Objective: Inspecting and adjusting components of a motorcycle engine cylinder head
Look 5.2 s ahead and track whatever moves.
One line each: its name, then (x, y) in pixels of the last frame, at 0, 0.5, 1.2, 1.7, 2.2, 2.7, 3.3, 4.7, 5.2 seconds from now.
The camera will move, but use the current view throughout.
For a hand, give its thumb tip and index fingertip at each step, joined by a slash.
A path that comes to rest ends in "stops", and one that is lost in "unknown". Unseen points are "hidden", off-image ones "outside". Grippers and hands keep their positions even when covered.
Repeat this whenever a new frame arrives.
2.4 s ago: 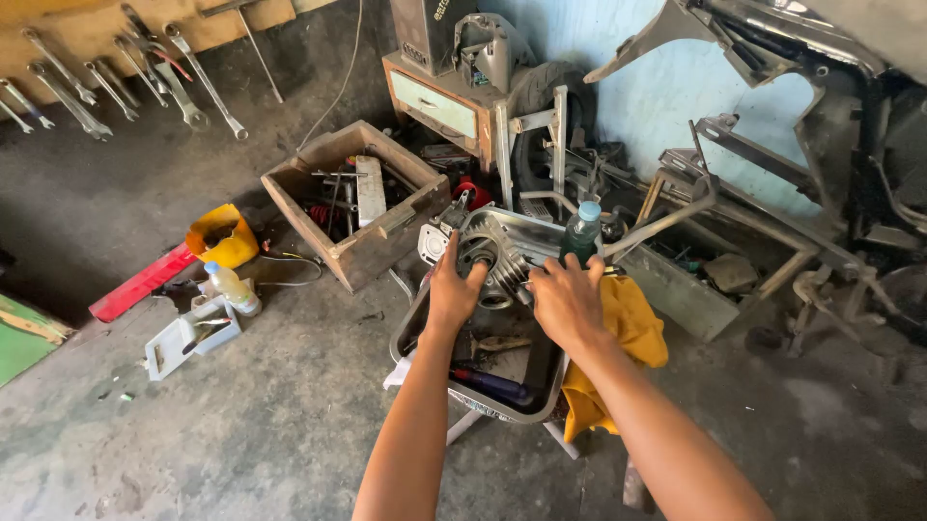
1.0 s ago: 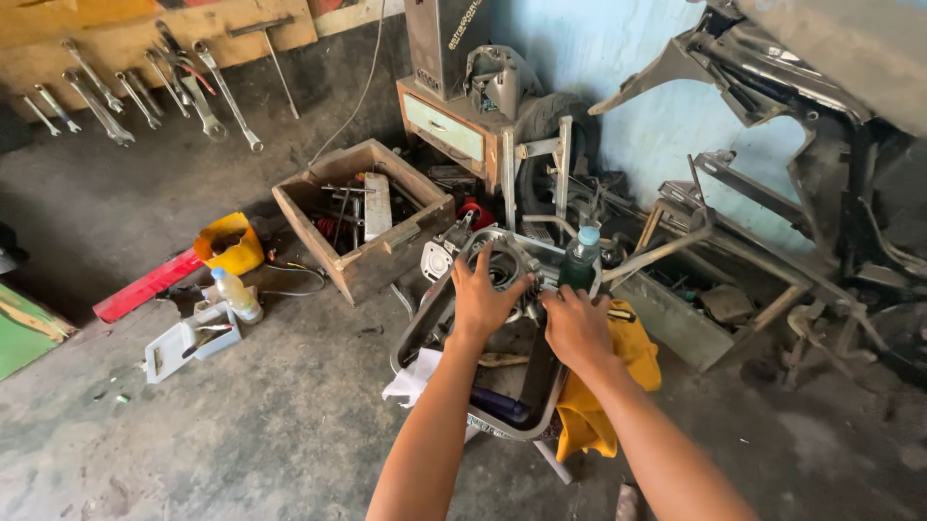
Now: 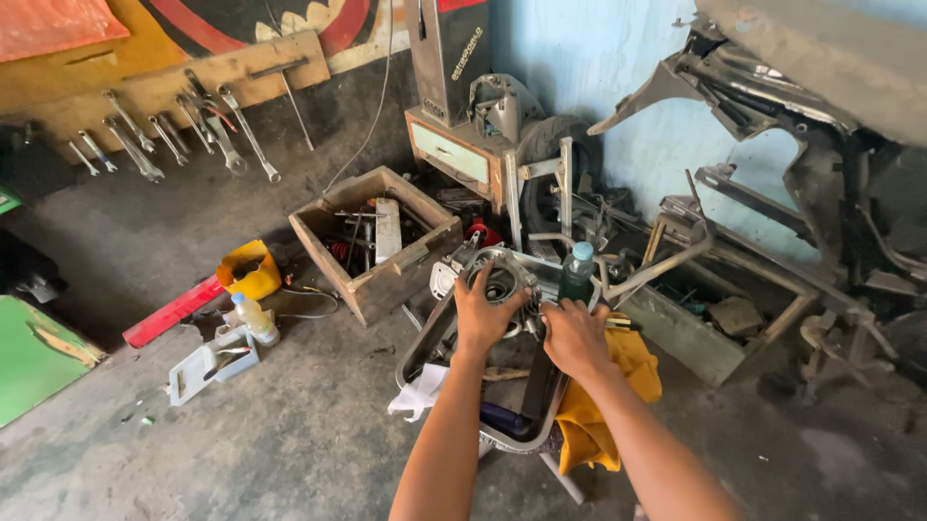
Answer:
screwdriver with yellow and black handle: (587, 316) (586, 319) (583, 322) (579, 337) (584, 330) (581, 333) (579, 340) (549, 330) (546, 332)
right hand: (546, 319)/(545, 319) (543, 322)/(542, 322) (544, 323)/(542, 321) (543, 328)/(540, 324) (550, 328)/(542, 321) (546, 324)/(538, 313) (546, 328)/(539, 312) (543, 337)/(546, 319) (534, 335)/(545, 329)

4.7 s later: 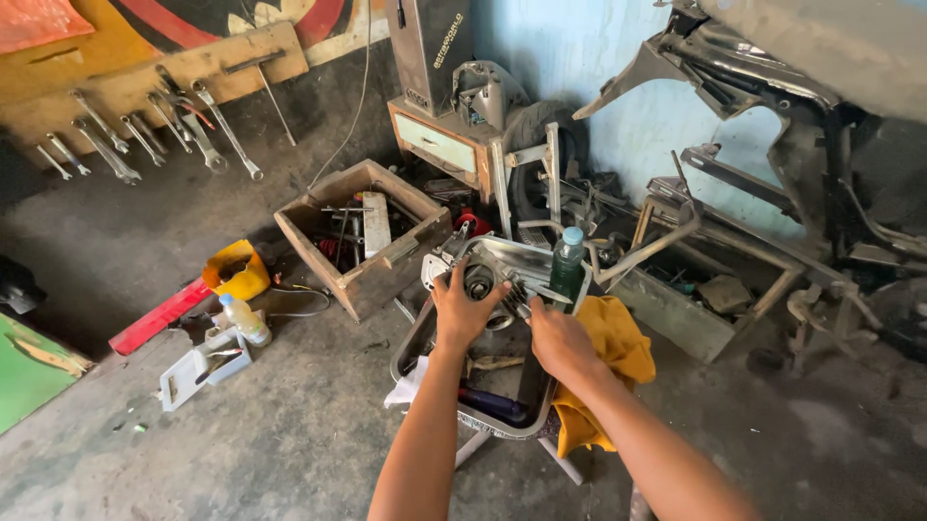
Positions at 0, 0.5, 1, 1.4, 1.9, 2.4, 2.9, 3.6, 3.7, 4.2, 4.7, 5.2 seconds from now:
screwdriver with yellow and black handle: (539, 316) (537, 318) (535, 320) (533, 322) hidden hidden hidden (535, 316) (537, 316) (566, 324) stops
right hand: (534, 323)/(536, 305) (524, 321)/(535, 315) (522, 325)/(533, 320) (525, 321)/(531, 317) (525, 321)/(533, 317) (526, 321)/(531, 313) (529, 321)/(533, 315) (530, 322)/(535, 318) (533, 323)/(537, 324) (530, 321)/(534, 318) (532, 319)/(532, 318) (531, 314)/(530, 308)

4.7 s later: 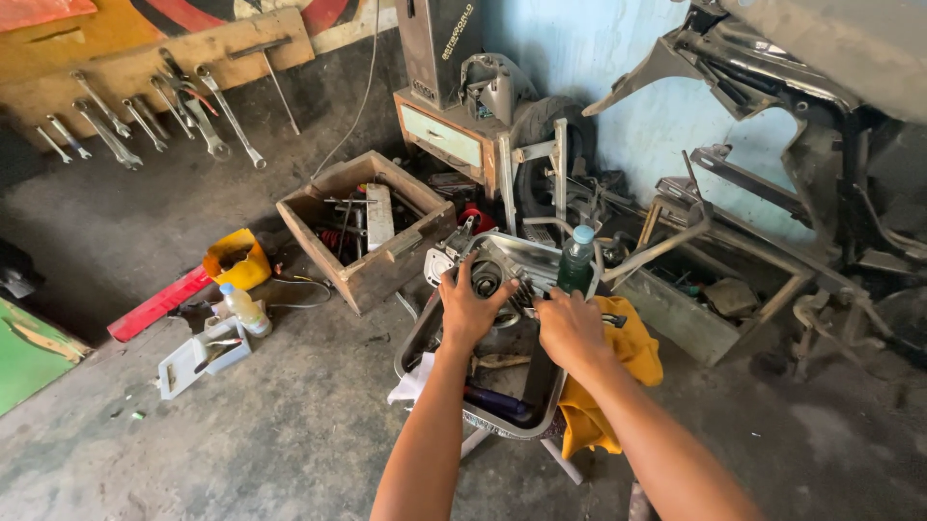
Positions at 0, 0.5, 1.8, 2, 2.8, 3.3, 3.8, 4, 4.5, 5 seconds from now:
screwdriver with yellow and black handle: (577, 316) (575, 316) (573, 318) (571, 323) hidden hidden (542, 352) (547, 341) (560, 310) (579, 306)
right hand: (538, 315)/(538, 315) (537, 310)/(536, 304) (535, 315)/(537, 304) (536, 314)/(539, 305) (522, 317)/(531, 323) (521, 318)/(527, 331) (530, 316)/(535, 318) (534, 314)/(538, 314) (545, 314)/(541, 310) (539, 309)/(546, 315)

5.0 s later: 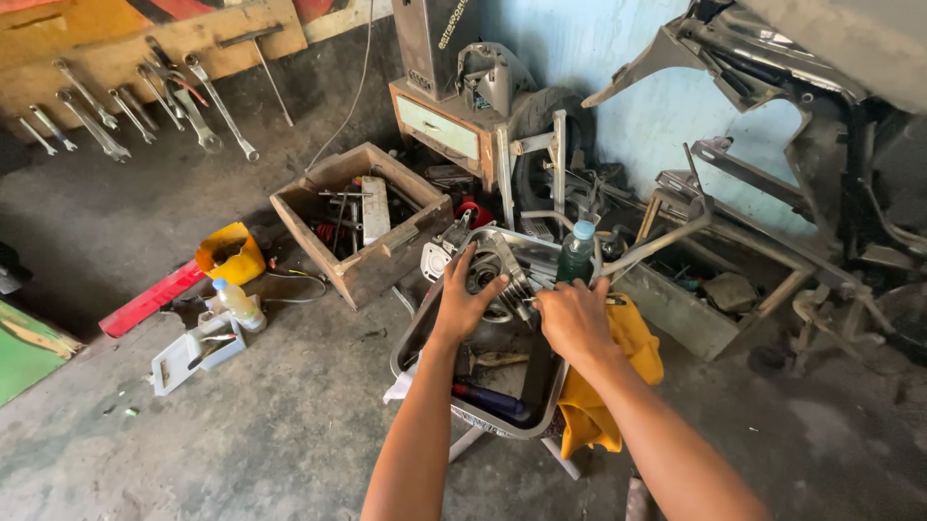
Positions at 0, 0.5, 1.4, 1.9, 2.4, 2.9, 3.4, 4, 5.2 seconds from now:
screwdriver with yellow and black handle: (577, 301) (575, 301) (575, 303) (575, 302) (576, 302) (557, 314) (575, 320) (557, 316) (559, 314)

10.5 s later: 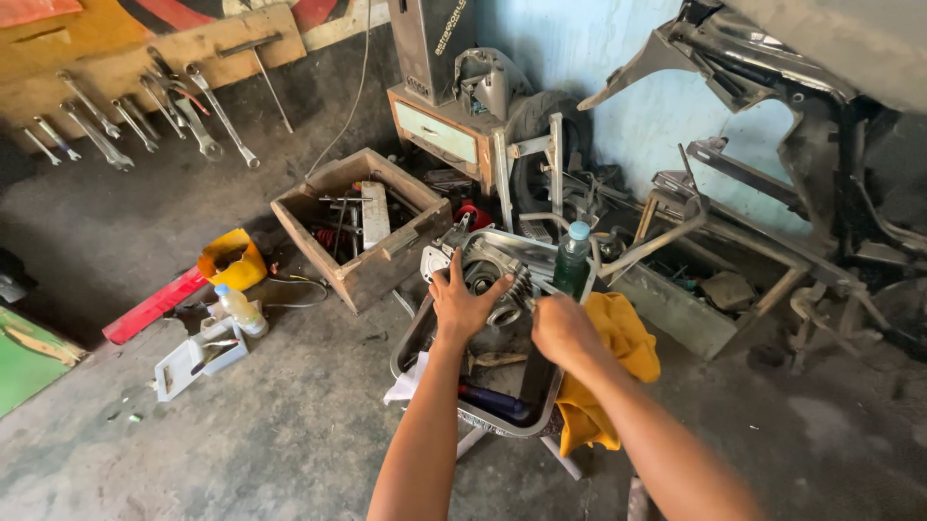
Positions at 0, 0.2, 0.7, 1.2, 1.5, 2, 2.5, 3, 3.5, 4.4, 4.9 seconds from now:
screwdriver with yellow and black handle: (552, 314) (553, 314) (552, 316) (552, 317) (552, 315) (552, 318) (553, 316) (563, 317) (563, 314) (564, 317) (575, 319)
right hand: (539, 319)/(538, 333) (538, 315)/(541, 328) (536, 311)/(538, 325) (538, 313)/(538, 326) (538, 310)/(537, 323) (538, 313)/(537, 321) (539, 314)/(535, 319) (547, 312)/(533, 300) stops

